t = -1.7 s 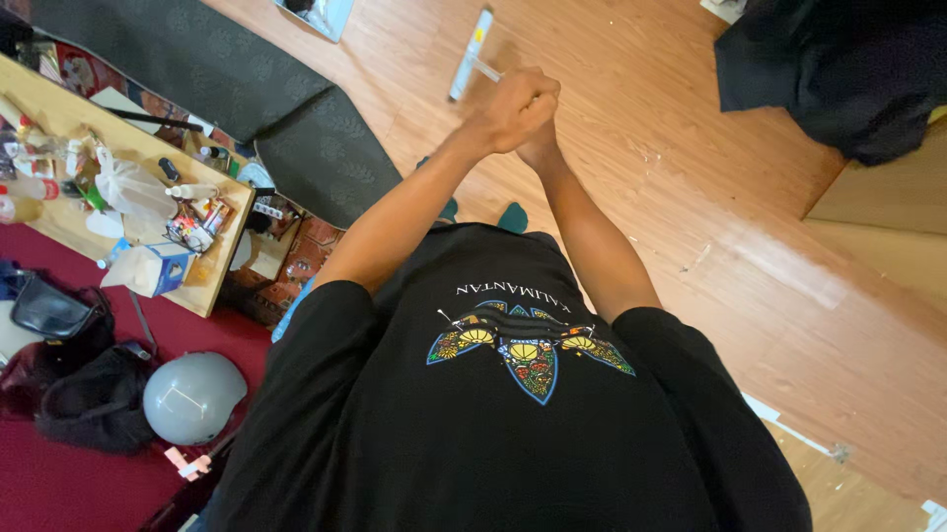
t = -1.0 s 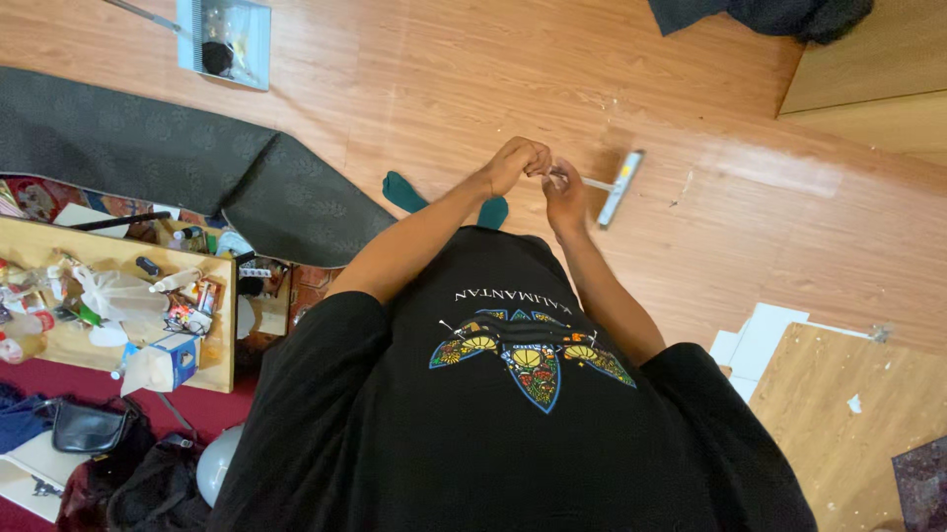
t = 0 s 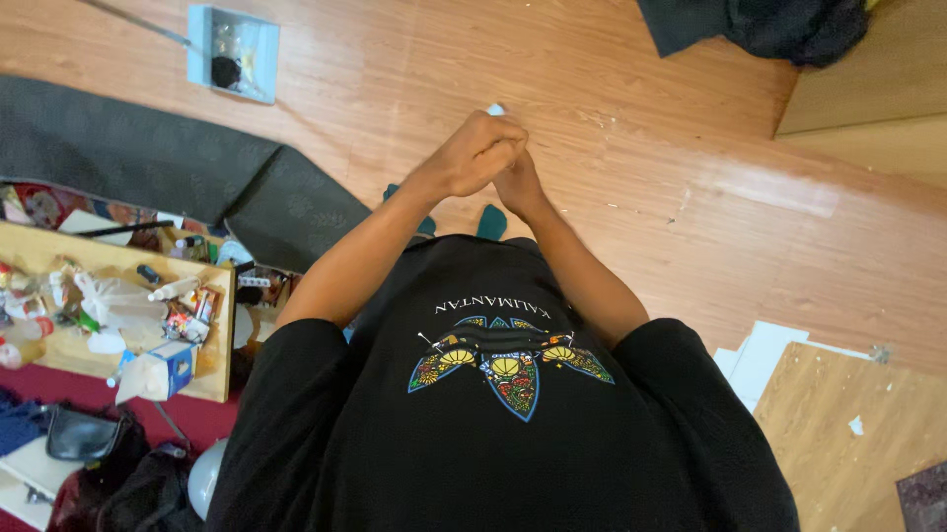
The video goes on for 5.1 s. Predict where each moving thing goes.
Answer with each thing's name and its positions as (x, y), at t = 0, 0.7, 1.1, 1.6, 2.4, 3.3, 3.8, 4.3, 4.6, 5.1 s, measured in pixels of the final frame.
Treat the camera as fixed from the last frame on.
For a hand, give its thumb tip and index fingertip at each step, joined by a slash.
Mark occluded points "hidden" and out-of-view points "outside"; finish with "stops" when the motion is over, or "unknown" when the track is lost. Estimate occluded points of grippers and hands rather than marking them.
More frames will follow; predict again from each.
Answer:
light blue long-handled broom: (496, 111) (599, 132) (492, 28) outside outside outside outside (464, 24) (418, 46) (241, 36)
left hand: (512, 153)/(499, 160) (560, 132)/(558, 135) outside/(521, 23) outside/(483, 9) outside outside outside outside/(441, 8) (399, 4)/(404, 22) outside/(287, 15)
right hand: (483, 154)/(486, 138) (554, 147)/(555, 127) (495, 73)/(490, 54) outside outside outside (420, 12)/outside (458, 37)/(442, 7) (402, 52)/(394, 26) (291, 52)/(269, 28)

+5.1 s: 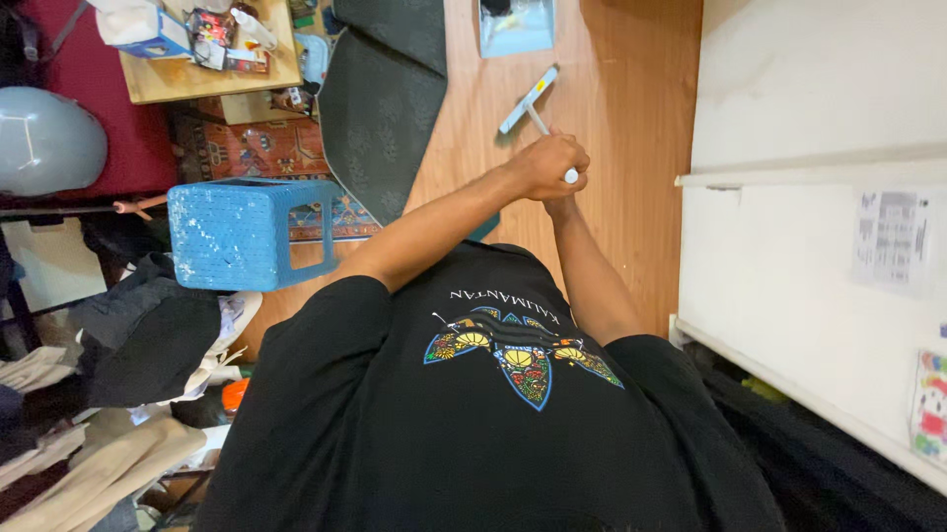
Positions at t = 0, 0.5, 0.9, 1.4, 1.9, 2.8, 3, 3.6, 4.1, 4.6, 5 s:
light blue long-handled broom: (539, 123) (550, 177) (573, 172) (532, 128) (547, 54) (563, 85) (553, 17) (513, 202) (492, 308) (522, 208) (472, 351)
left hand: (580, 180)/(567, 177) (585, 136)/(569, 142) (597, 141)/(592, 157) (587, 94)/(570, 100) (604, 99)/(581, 93) (550, 68)/(541, 69) (555, 38)/(545, 33) (521, 161)/(507, 141) (495, 263)/(486, 256) (508, 312)/(507, 292) (469, 351)/(466, 342)
right hand: (537, 158)/(550, 130) (555, 154)/(567, 129) (558, 184)/(566, 177) (547, 111)/(555, 88) (543, 111)/(553, 94) (525, 93)/(529, 82) (514, 60)/(524, 49) (496, 161)/(509, 167) (487, 259)/(494, 258) (506, 218)/(513, 218) (472, 301)/(486, 305)

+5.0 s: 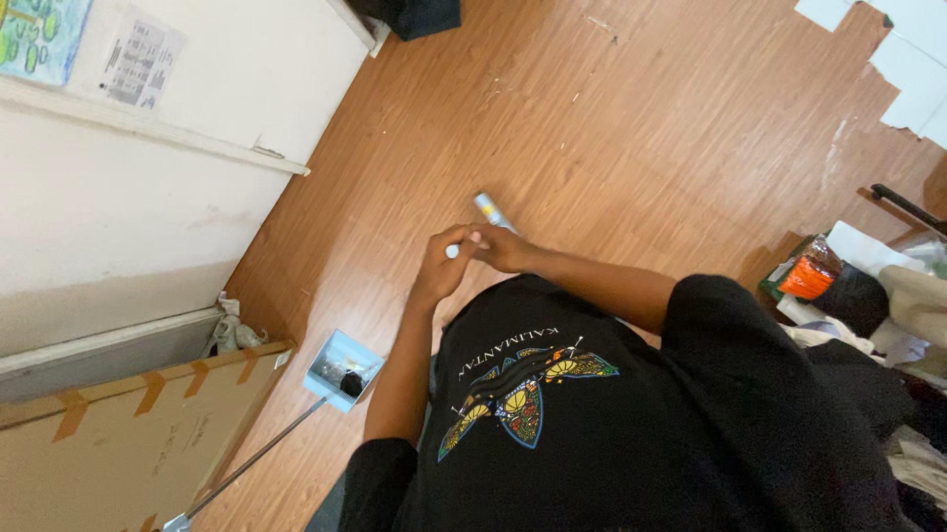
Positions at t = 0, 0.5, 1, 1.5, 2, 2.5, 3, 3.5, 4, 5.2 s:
light blue long-handled broom: (488, 222) (577, 149) (469, 177) (480, 93) (661, 9) (619, 8) (561, 101) (657, 67) outside outside
left hand: (474, 239)/(475, 245) (536, 186)/(544, 189) (483, 130)/(474, 141) (519, 44)/(503, 68) (603, 7)/(612, 25) (584, 6)/(585, 28) outside/(616, 20) outside/(682, 4) outside outside
right hand: (466, 254)/(459, 241) (533, 187)/(536, 172) (460, 165)/(453, 155) (481, 108)/(476, 96) (605, 63)/(605, 46) (575, 58)/(574, 48) (562, 95)/(550, 88) (636, 61)/(627, 59) outside (673, 19)/(656, 8)

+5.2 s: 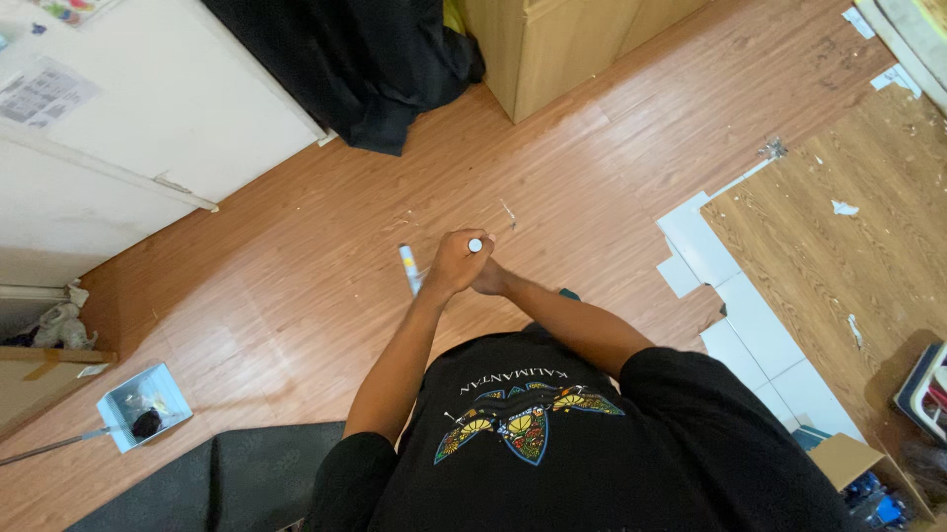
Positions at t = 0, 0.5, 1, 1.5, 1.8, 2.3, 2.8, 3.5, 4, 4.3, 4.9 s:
light blue long-handled broom: (423, 272) (644, 202) (651, 186) (575, 204) (506, 203) (594, 166) (646, 94) (512, 128) (585, 107) (584, 142) (481, 212)
left hand: (490, 241)/(482, 251) (602, 202)/(607, 209) (616, 186)/(614, 198) (604, 149)/(591, 165) (611, 147)/(595, 157) (627, 107)/(609, 126) (618, 92)/(622, 105) (586, 72)/(580, 84) (579, 76)/(584, 96) (571, 126)/(576, 138) (502, 144)/(500, 156)
right hand: (452, 272)/(444, 258) (594, 222)/(589, 216) (597, 199)/(596, 195) (551, 188)/(542, 184) (536, 199)/(533, 183) (581, 158)/(578, 155) (606, 124)/(602, 119) (537, 138)/(522, 128) (583, 122)/(575, 115) (581, 156)/(571, 149) (486, 198)/(470, 193)

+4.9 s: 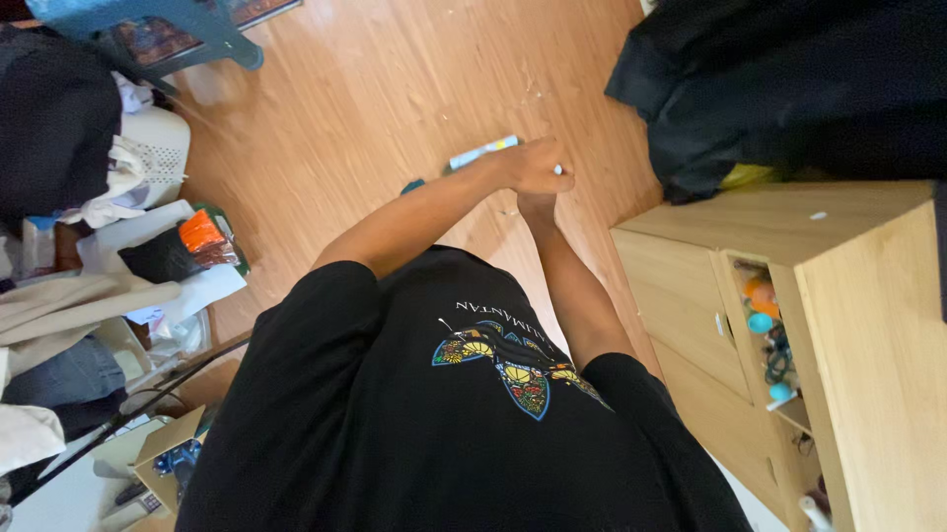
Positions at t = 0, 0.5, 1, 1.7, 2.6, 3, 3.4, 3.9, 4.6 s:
light blue long-handled broom: (499, 154) (483, 92) (542, 157) (491, 46) outside outside outside outside outside
left hand: (565, 184)/(554, 181) (543, 147)/(530, 145) (557, 104)/(539, 123) outside outside outside outside outside outside
right hand: (517, 166)/(527, 148) (496, 141)/(511, 119) (533, 167)/(550, 151) (504, 27)/(508, 15) outside outside outside outside outside

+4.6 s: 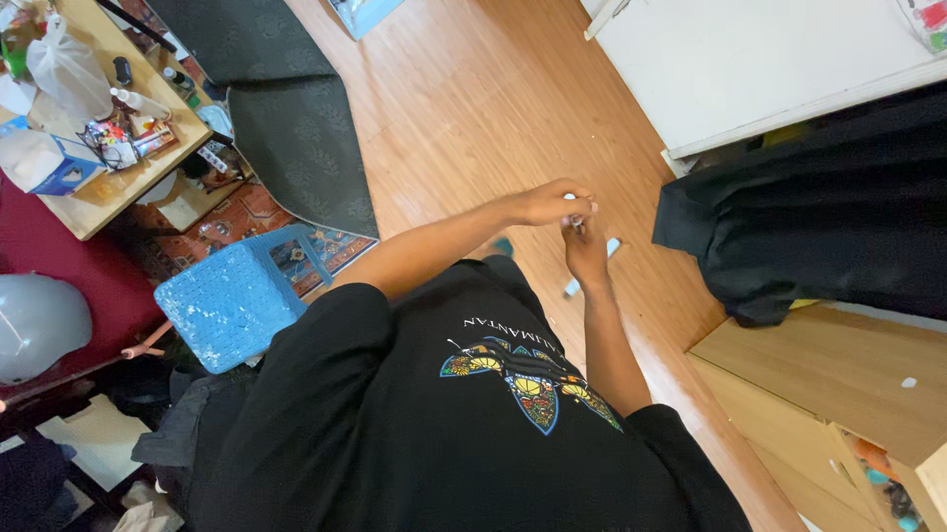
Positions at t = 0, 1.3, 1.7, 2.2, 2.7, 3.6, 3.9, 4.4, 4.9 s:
light blue long-handled broom: (579, 233) (499, 42) (558, 122) (529, 109) outside (538, 69) (524, 72) outside outside
left hand: (593, 208)/(579, 223) (575, 66)/(558, 71) (587, 62)/(570, 82) (547, 52)/(540, 73) outside/(503, 6) (546, 12)/(536, 35) (528, 13)/(515, 37) outside outside
right hand: (565, 219)/(570, 216) (509, 89)/(514, 68) (557, 109)/(557, 88) (521, 94)/(523, 70) (457, 22)/outside (527, 74)/(537, 48) (506, 67)/(510, 41) outside outside

